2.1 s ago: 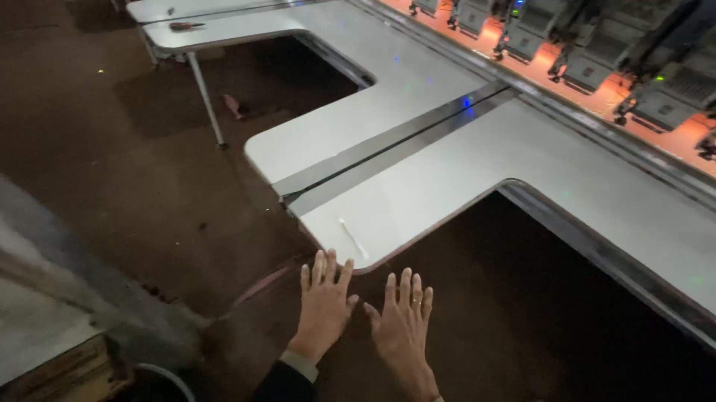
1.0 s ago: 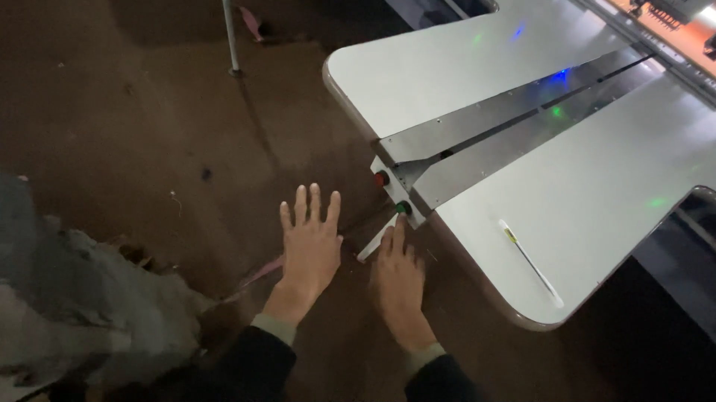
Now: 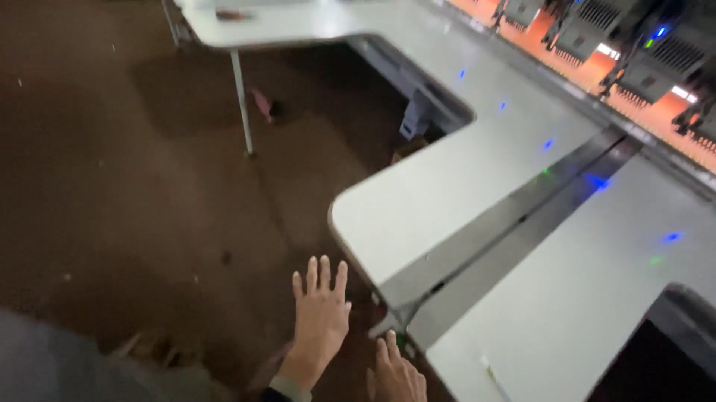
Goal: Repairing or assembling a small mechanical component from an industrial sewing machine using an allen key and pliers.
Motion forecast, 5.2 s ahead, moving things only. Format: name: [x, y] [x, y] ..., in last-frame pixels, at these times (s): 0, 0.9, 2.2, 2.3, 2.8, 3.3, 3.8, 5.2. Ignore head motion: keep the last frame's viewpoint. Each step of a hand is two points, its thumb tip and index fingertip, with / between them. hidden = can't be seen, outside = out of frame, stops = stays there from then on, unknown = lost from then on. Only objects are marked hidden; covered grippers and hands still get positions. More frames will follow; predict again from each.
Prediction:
left hand: [349, 303]/[343, 264] [269, 32]/outside outside outside outside outside outside outside
right hand: [366, 375]/[381, 340] [289, 37]/[310, 34] outside outside outside outside outside outside

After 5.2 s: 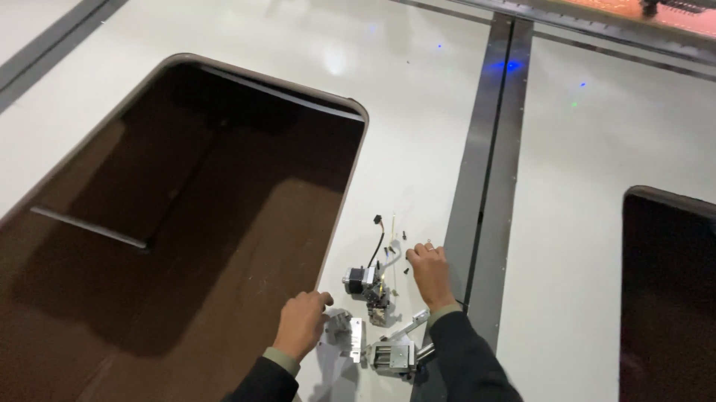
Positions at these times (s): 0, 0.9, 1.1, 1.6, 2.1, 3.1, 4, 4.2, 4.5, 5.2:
silver mounting plate with holes: [357, 339] [357, 339] [357, 339] [357, 339] [360, 326] [395, 348] [391, 354] [389, 358] [387, 370] [385, 374]
metal block assembly with lever arm: [395, 355] [395, 355] [395, 355] [395, 355] [397, 351] [410, 352] [409, 343] [407, 345] [408, 352] [406, 356]
small angular metal bracket: [338, 325] [340, 322] [340, 320] [334, 292] [333, 300] stops
left hand: [325, 315]/[328, 304] [338, 340]/[347, 312] [337, 329]/[337, 317] [336, 292]/[339, 287] [369, 334]/[343, 315] [382, 363]/[391, 331] [384, 365]/[389, 344] [389, 372]/[390, 348] [387, 392]/[389, 362] [390, 396]/[387, 364]
right hand: [413, 259]/[410, 257] [411, 306]/[414, 306] [392, 283]/[392, 271] [388, 271]/[390, 274] [423, 348]/[420, 346] [417, 368]/[415, 368] [402, 352]/[405, 351] [394, 355]/[401, 358] [390, 368]/[403, 368] [414, 371]/[409, 366]

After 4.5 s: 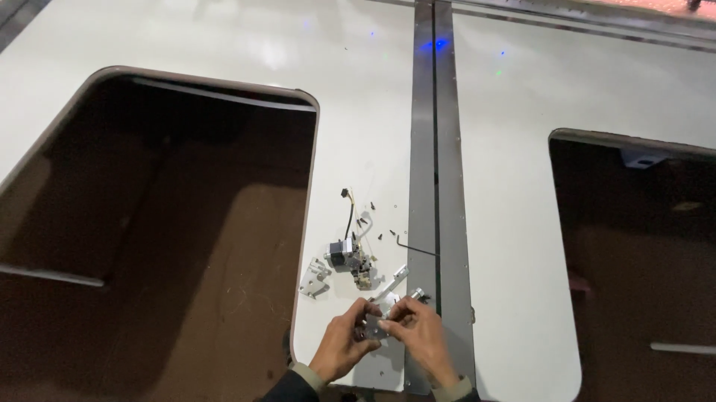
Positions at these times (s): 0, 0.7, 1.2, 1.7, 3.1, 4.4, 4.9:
black allen key: [415, 249] [415, 249] [415, 249] [415, 249] [421, 278] [378, 282] [379, 287]
silver mounting plate with holes: [377, 326] [375, 329] [375, 330] [376, 332] [375, 310] [378, 314] [386, 313]
left hand: [381, 345]/[377, 318] [383, 345]/[376, 318] [381, 350]/[376, 318] [381, 348]/[375, 322] [385, 318]/[378, 302] [388, 318]/[378, 301] [385, 315]/[380, 310]
right hand: [379, 324]/[391, 321] [400, 320]/[396, 317] [391, 327]/[391, 325] [378, 324]/[389, 316] [415, 283]/[412, 280] [376, 284]/[377, 286] [370, 282]/[375, 280]

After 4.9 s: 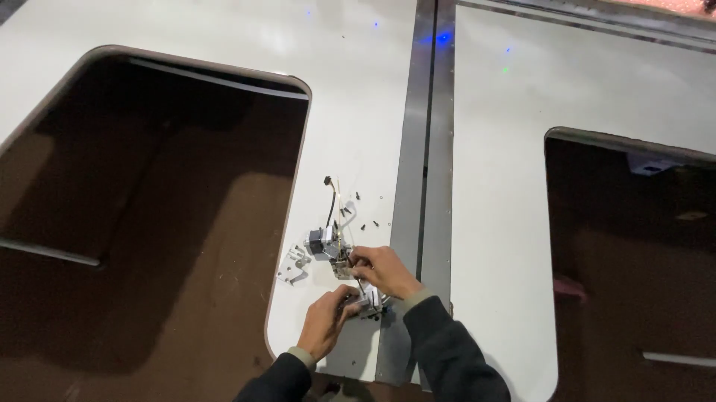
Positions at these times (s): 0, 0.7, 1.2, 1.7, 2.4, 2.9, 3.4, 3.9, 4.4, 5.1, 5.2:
black allen key: [357, 276] [356, 281] [360, 286] [368, 290] [368, 288] [369, 293] [371, 284] [437, 255] [428, 241] [392, 230] [392, 227]
silver mounting plate with holes: [360, 301] [365, 303] [370, 313] [375, 318] [375, 323] [376, 324] [378, 320] [371, 325] stops
metal block assembly with lever arm: [374, 300] [377, 299] [383, 309] [387, 316] stops
small black screw: [376, 223] [376, 223] [376, 223] [376, 223] [376, 223] [376, 223] [376, 223] [376, 223] [374, 211] [370, 190] [368, 190]
left hand: [361, 304]/[357, 299] [363, 309]/[361, 303] [373, 323]/[366, 313] [384, 329]/[371, 318] [386, 332]/[373, 321] [385, 334]/[373, 324] [383, 335]/[369, 325] [353, 247]/[360, 246] [374, 228]/[381, 227] [366, 193]/[367, 194] [365, 193]/[365, 194]
right hand: [348, 270]/[353, 269] [349, 273]/[352, 272] [356, 287]/[358, 286] [362, 295]/[372, 291] [360, 300]/[364, 296] [362, 306]/[374, 305] [362, 300]/[379, 300] [429, 254]/[422, 257] [429, 240]/[422, 238] [389, 235]/[392, 233] [390, 235]/[392, 235]

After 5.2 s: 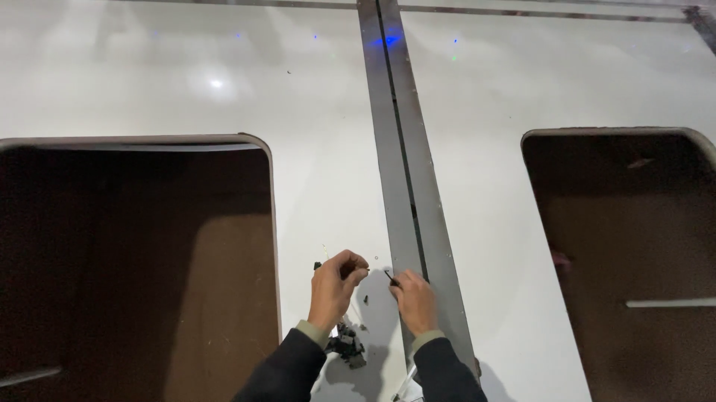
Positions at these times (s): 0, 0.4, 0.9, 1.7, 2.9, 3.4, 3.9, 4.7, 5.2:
black allen key: [393, 280] [396, 270] [417, 302] [425, 334] [394, 357] [400, 359] [462, 378] [457, 396] [447, 374]
small black screw: [367, 269] [361, 293] [406, 324] [415, 350] [386, 384] [393, 401] outside outside [415, 391]
left hand: [364, 271]/[365, 273] [357, 295]/[361, 294] [404, 326]/[403, 319] [414, 351]/[410, 336] [383, 381]/[383, 377] [390, 400]/outside [420, 395]/[421, 389] outside/[408, 390] [406, 392]/[403, 385]
right hand: [391, 287]/[393, 286] [393, 281]/[396, 280] [407, 309]/[402, 310] [414, 343]/[408, 340] [387, 371]/[391, 374] [397, 374]/[398, 379] [457, 382]/[445, 372] [454, 399]/[447, 382] [443, 376]/[434, 366]

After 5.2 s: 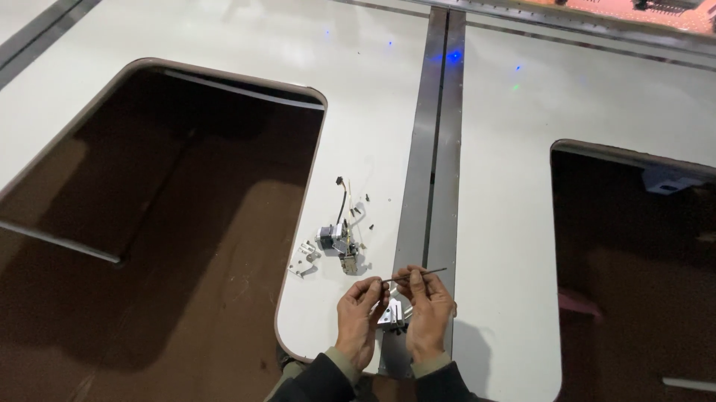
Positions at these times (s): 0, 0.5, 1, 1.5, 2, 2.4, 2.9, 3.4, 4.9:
black allen key: [416, 275] [414, 278] [408, 280] [427, 286] [414, 294] [404, 281] [385, 279] [366, 274] [369, 273]
silver mounting plate with holes: [387, 314] [387, 314] [387, 314] [381, 314] [375, 301] [374, 300] [373, 301] stops
metal block assembly with lever arm: [397, 313] [397, 313] [397, 313] [393, 313] [386, 301] [386, 299] [386, 305] [383, 306] [380, 308]
small black screw: [386, 281] [385, 283] [386, 281] [407, 288] [395, 300] [387, 296] hidden hidden hidden
left hand: [379, 283]/[378, 281] [379, 285]/[379, 282] [371, 298]/[372, 268] [385, 335]/[379, 305] [353, 309]/[367, 290] [349, 314]/[366, 298] stops
right hand: [412, 273]/[407, 267] [411, 274]/[408, 274] [414, 278]/[411, 276] [432, 285]/[428, 283] [421, 294]/[419, 292] [404, 273]/[402, 275] [375, 283]/[371, 281] [359, 288]/[370, 287] [361, 284]/[378, 288]

